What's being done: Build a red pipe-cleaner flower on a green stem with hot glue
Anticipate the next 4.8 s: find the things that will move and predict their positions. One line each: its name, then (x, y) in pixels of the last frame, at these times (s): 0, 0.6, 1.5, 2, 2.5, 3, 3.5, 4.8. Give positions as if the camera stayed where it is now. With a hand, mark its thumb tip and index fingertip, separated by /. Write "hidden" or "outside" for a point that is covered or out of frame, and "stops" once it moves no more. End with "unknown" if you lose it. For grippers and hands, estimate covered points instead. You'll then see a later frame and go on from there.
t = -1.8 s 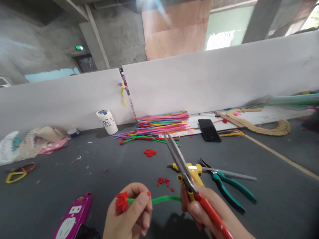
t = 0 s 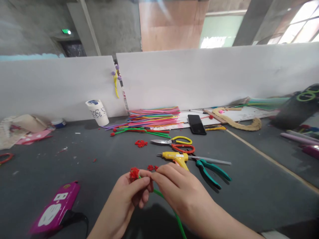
red pipe-cleaner flower on green stem: (135, 175) (152, 172) (157, 179) (158, 179) (160, 183) (160, 186) (158, 182) (150, 179)
small red pipe-cleaner snippet: (154, 171) (162, 165) (162, 177) (162, 177) hidden hidden hidden hidden
left hand: (153, 176)/(153, 182) (157, 175)/(162, 182) (156, 182)/(155, 197) (155, 182)/(154, 198) (156, 187)/(164, 194) (161, 184)/(169, 190) (162, 185)/(166, 199) (153, 184)/(160, 196)
right hand: (158, 184)/(148, 182) (165, 165)/(167, 168) (168, 174)/(168, 179) (168, 174)/(169, 180) (170, 182)/(170, 191) (179, 166)/(177, 169) (170, 170)/(167, 171) (168, 169)/(171, 173)

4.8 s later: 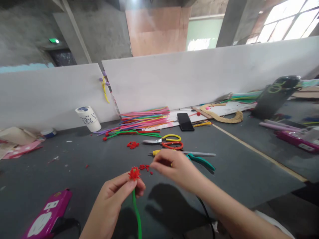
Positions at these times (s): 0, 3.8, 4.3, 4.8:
red pipe-cleaner flower on green stem: (134, 175) (122, 220) (123, 214) (118, 195)
left hand: (136, 179)/(143, 189) (119, 220)/(120, 238) (118, 218)/(124, 230) (117, 199)/(123, 207)

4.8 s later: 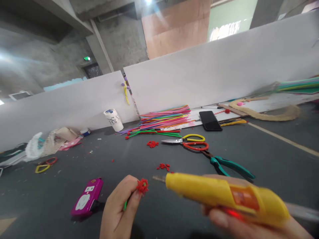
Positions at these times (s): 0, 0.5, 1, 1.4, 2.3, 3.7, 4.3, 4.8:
red pipe-cleaner flower on green stem: (143, 187) (148, 177) (160, 180) (170, 188) (181, 203) (179, 201) (175, 191) (177, 192)
yellow hot glue gun: hidden (189, 152) (195, 156) stops
left hand: (142, 190)/(147, 199) (149, 180)/(154, 192) (161, 184)/(167, 197) (172, 190)/(178, 203) (183, 206)/(186, 220) (178, 200)/(185, 216) (173, 196)/(183, 202) (170, 196)/(178, 205)

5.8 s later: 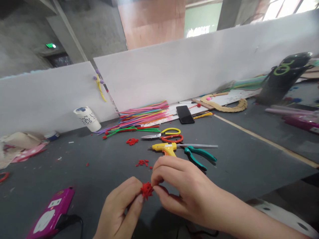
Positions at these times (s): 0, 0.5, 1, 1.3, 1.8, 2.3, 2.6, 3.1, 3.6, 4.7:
red pipe-cleaner flower on green stem: (147, 191) (146, 190) (145, 191) (145, 190) (141, 190) (136, 174) (125, 167) (130, 178) (93, 173) (128, 205)
left hand: (141, 194)/(145, 208) (141, 194)/(145, 209) (141, 193)/(143, 209) (142, 193)/(144, 210) (139, 190)/(142, 201) (136, 178)/(143, 180) (126, 173)/(133, 169) (125, 187)/(135, 171) (103, 177)/(106, 172) (125, 205)/(127, 193)
right hand: (159, 184)/(156, 195) (157, 185)/(155, 195) (158, 184)/(158, 194) (157, 184)/(156, 193) (154, 188)/(143, 183) (135, 188)/(130, 166) (136, 173)/(133, 161) (143, 190)/(135, 176) (123, 206)/(118, 197) (143, 211)/(132, 223)

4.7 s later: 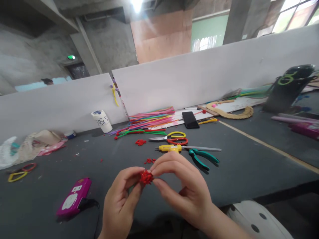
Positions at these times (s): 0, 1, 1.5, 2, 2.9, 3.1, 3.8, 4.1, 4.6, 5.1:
right hand: (157, 179)/(152, 181) (158, 179)/(153, 188) stops

